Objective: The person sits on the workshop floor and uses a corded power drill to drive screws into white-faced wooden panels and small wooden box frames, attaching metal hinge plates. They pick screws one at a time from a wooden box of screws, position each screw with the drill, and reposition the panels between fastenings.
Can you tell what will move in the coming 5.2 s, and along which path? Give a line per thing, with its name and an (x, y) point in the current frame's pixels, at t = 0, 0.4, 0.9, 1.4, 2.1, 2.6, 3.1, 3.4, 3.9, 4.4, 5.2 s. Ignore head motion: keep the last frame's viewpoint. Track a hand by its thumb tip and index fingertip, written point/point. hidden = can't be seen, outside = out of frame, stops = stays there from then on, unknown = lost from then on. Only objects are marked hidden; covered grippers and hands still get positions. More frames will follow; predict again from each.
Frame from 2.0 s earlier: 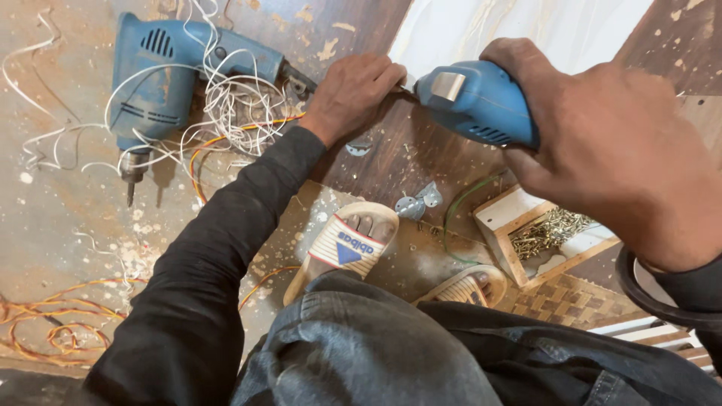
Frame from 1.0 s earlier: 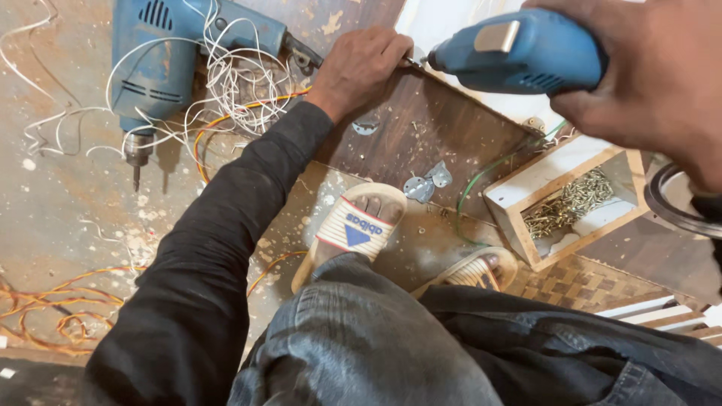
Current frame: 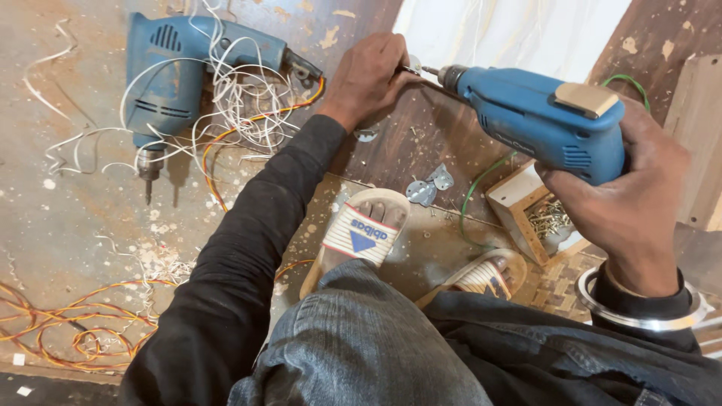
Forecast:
blue power drill with green cord: (536, 118) (528, 132) (520, 147) (513, 153) (522, 151) (533, 147) (544, 136) (538, 95) (515, 90) (515, 91) (479, 55)
white marble-patterned panel: (513, 36) (512, 44) (518, 43) (522, 36) (523, 25) (523, 25) (523, 25) (519, 5) outside outside outside
left hand: (421, 76)/(395, 61) (414, 75)/(394, 58) (397, 66)/(408, 26) (400, 54)/(412, 17) (382, 76)/(394, 72) (387, 76)/(400, 79) (406, 46)/(415, 60) (410, 44)/(412, 45) (387, 68)/(414, 45) (389, 69)/(413, 48) (412, 64)/(395, 39)
right hand: (551, 163)/(577, 98) (535, 175)/(561, 114) (539, 189)/(554, 130) (528, 181)/(551, 121) (530, 181)/(560, 132) (534, 186)/(565, 130) (553, 174)/(582, 112) (548, 132)/(572, 58) (537, 126)/(559, 42) (541, 119)/(558, 33) (528, 61)/outside

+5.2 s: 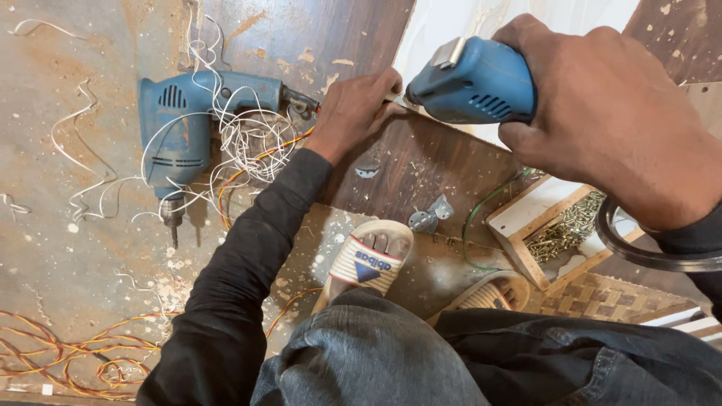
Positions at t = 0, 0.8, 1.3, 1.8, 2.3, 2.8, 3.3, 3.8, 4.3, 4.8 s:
blue power drill with green cord: (474, 81) (477, 101) (552, 132) (620, 286) (570, 275) (553, 286) stops
white marble-patterned panel: (508, 17) (497, 49) (521, 75) (548, 85) (581, 64) (685, 64) outside outside hidden outside
left hand: (408, 108)/(391, 86) (406, 111)/(389, 91) (415, 123)/(396, 97) (433, 127)/(426, 114) (417, 123)/(419, 116) (432, 137)/(431, 128) (427, 170)/(411, 157) (449, 218)/(476, 109) unknown
right hand: (513, 125)/(510, 48) (514, 144)/(496, 76) (572, 175)/(583, 104) (614, 320)/(609, 298) (590, 303)/(617, 304) (623, 220)/(662, 185) (628, 119)/(600, 112) outside unknown

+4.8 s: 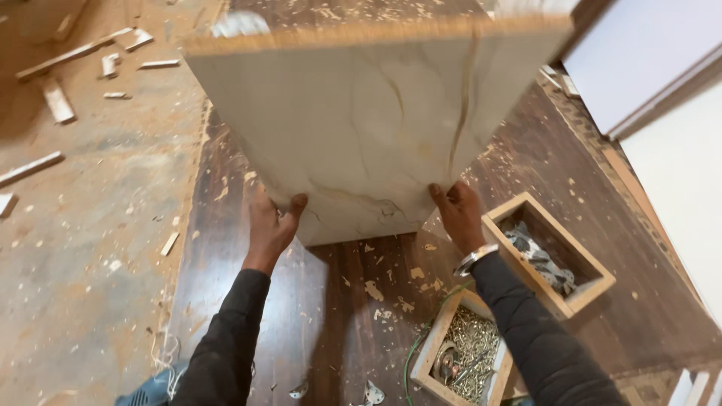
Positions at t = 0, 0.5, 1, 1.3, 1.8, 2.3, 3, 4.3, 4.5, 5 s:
white marble-patterned panel: (372, 130) (582, 241) outside outside outside outside outside hidden hidden hidden
wooden box of screws: (465, 355) (465, 355) (465, 355) (465, 355) (465, 355) (465, 355) (465, 355) (470, 350) (493, 341) (428, 343)
left hand: (307, 191)/(290, 177) (498, 173)/(476, 215) outside outside outside outside outside (398, 276)/(391, 266) (354, 286)/(346, 269) (287, 379)/(298, 340)
right hand: (427, 182)/(442, 196) outside outside outside outside outside outside (497, 343)/(507, 309) (526, 328)/(530, 302) (434, 302)/(442, 293)

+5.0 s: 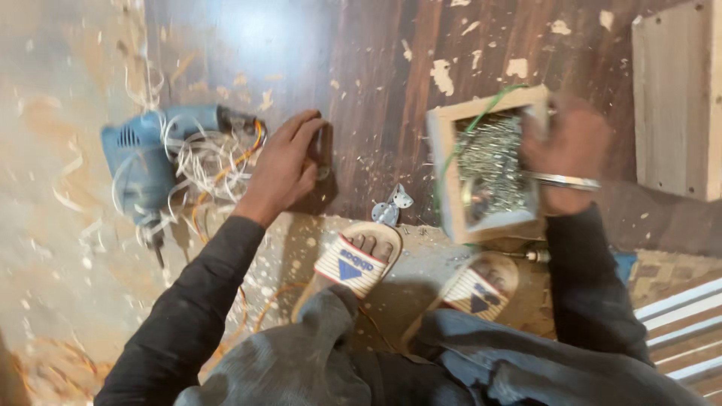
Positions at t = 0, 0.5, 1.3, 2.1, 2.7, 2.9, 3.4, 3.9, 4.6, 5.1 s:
wooden box of screws: (492, 166) (417, 160) (492, 124) stops
half-round metal hinge plate: (318, 174) (318, 174) (318, 174) (318, 164) (318, 166) (317, 168) (328, 163) (324, 164) (323, 162) (330, 163)
left hand: (309, 161)/(327, 119) (301, 188)/(310, 136) (295, 185)/(284, 156) (314, 179)/(311, 169) (307, 171)/(306, 159) (304, 172)/(306, 161) (318, 169)/(315, 159) (323, 171)/(320, 164) (310, 174)/(309, 163) (325, 164)/(323, 154)
right hand: (529, 117)/(546, 107) (443, 155)/(456, 138) (352, 178)/(338, 145) (357, 172)/(350, 169) (339, 174)/(336, 156) (336, 181)/(336, 166) (368, 168)/(358, 176) (497, 142)/(474, 110) (389, 170)/(380, 157) (340, 174)/(335, 160)

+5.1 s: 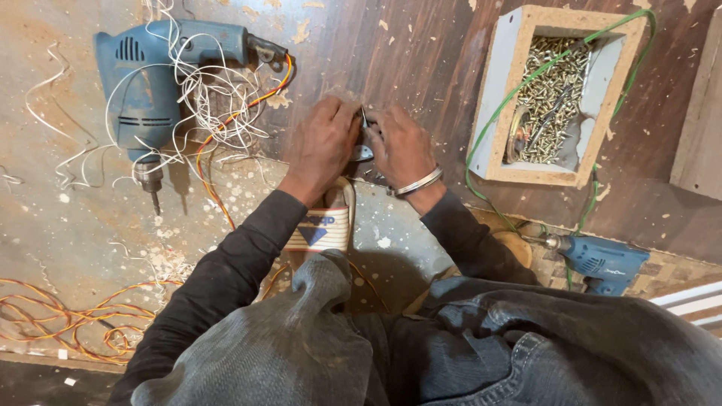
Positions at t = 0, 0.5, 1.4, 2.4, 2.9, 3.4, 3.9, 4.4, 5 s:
half-round metal hinge plate: (364, 117) (322, 148) (323, 142) (379, 145) (641, 160) outside hidden hidden hidden
half-round metal hinge plate: (362, 153) (362, 153) (406, 166) (417, 123) (641, 160) outside hidden hidden hidden
half-round metal hinge plate: (387, 166) (387, 166) (387, 166) (387, 166) (387, 166) (387, 166) (387, 166) (586, 139) hidden
half-round metal hinge plate: hidden hidden (405, 169) (418, 166) (618, 162) outside hidden hidden hidden
left hand: (357, 119)/(356, 106) (505, 131)/(517, 99) (312, 127)/(321, 132) (386, 146)/(387, 136) (599, 206)/(688, 141) (522, 127)/(547, 94) (289, 139)/(285, 121) (326, 158)/(330, 143) (292, 184)/(290, 165)
right hand: (370, 132)/(368, 115) (420, 145)/(438, 116) (405, 160)/(404, 152) (413, 127)/(412, 118) (617, 151)/(597, 118) outside (410, 165)/(416, 143) (594, 151)/(590, 155) (553, 188)/(584, 175)

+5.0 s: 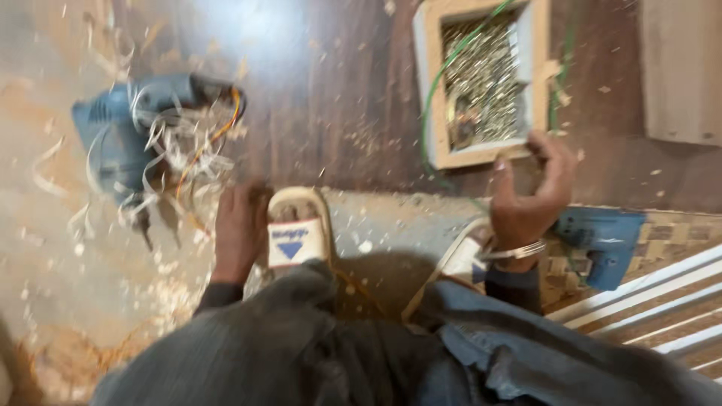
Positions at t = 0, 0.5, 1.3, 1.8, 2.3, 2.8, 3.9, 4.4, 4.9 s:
left hand: (266, 202)/(259, 184) (265, 199)/(263, 191) (289, 198)/(293, 190) (396, 211)/(400, 204) (394, 214)/(391, 203) (397, 212)/(397, 214) (404, 211)/(417, 204) (407, 206)/(422, 200) (398, 190)/(401, 185)
right hand: (505, 159)/(529, 139) (429, 186)/(434, 175) (457, 198)/(442, 196) (416, 211)/(428, 201) (411, 216)/(420, 208) (437, 225)/(446, 213) (508, 186)/(496, 169) (480, 205)/(471, 191) (409, 215)/(421, 203)

